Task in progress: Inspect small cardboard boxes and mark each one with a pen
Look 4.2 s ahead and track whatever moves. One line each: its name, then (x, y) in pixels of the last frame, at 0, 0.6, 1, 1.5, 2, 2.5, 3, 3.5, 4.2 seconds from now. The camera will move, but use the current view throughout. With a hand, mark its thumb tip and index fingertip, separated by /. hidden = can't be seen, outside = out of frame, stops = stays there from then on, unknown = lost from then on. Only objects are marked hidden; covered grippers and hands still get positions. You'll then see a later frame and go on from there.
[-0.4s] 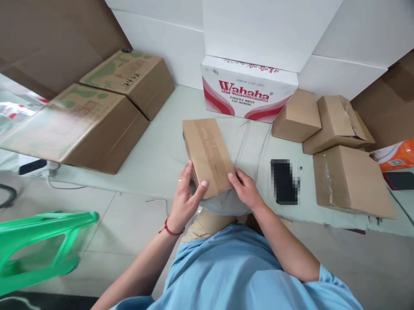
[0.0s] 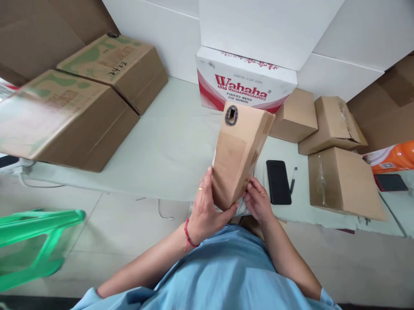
long narrow cardboard box with a black oval mark: (239, 155) (232, 163) (248, 158) (254, 155) (275, 156) (265, 153) (262, 188) (240, 174) (206, 154)
right hand: (247, 185)/(244, 177) (253, 188)/(247, 184) (263, 179)/(250, 172) (264, 181)/(253, 173) (263, 182)/(252, 178) (265, 176)/(253, 172) (261, 183)/(252, 177) (302, 186)/(304, 190) (294, 181)/(297, 184)

